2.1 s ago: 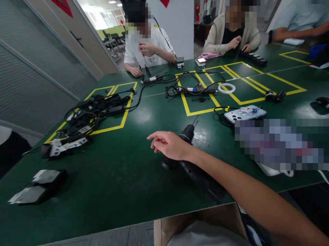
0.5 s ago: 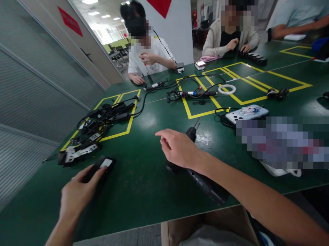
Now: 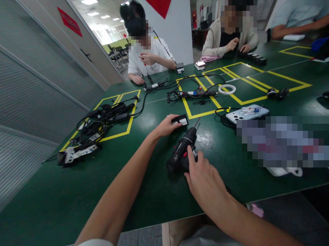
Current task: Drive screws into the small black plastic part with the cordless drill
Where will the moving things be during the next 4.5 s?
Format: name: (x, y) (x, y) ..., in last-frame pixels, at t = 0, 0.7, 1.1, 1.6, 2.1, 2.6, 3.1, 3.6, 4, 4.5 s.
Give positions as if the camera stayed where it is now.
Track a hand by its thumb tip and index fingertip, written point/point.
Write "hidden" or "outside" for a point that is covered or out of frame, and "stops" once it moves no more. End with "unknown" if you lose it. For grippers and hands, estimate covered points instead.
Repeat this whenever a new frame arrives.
black cordless drill: (184, 154) (190, 164) (153, 156) (125, 133) (146, 147) (148, 150) (149, 153) (150, 155) (150, 153) (148, 152)
left hand: (181, 125)/(181, 117) (180, 122)/(176, 111) (149, 176)/(167, 156) (142, 139)/(146, 128) (156, 162)/(164, 146) (158, 164)/(164, 151) (163, 168)/(167, 155) (164, 169)/(167, 156) (164, 167)/(167, 155) (163, 165)/(166, 157)
right hand: (191, 170)/(188, 147) (196, 182)/(199, 152) (164, 175)/(160, 143) (171, 102)/(173, 92) (180, 124)/(181, 112) (180, 122)/(178, 114) stops

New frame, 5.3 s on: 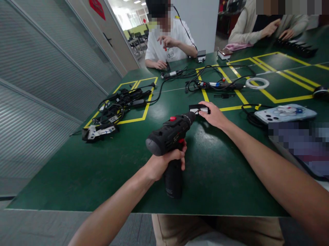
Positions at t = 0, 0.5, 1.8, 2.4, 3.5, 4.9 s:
black cordless drill: (172, 139) (175, 130) (176, 126) (174, 128) (172, 128) (171, 126)
small black plastic part with white labels: (199, 109) (196, 104) (198, 102) (196, 103) stops
left hand: (185, 154)/(186, 146) (188, 141)/(187, 137) (188, 137)/(188, 132) (187, 139)/(186, 135) (186, 138)/(184, 134) (184, 136)/(184, 133)
right hand: (200, 112)/(197, 104) (196, 107)/(194, 100) (199, 105)/(196, 98) (196, 106)/(194, 99) stops

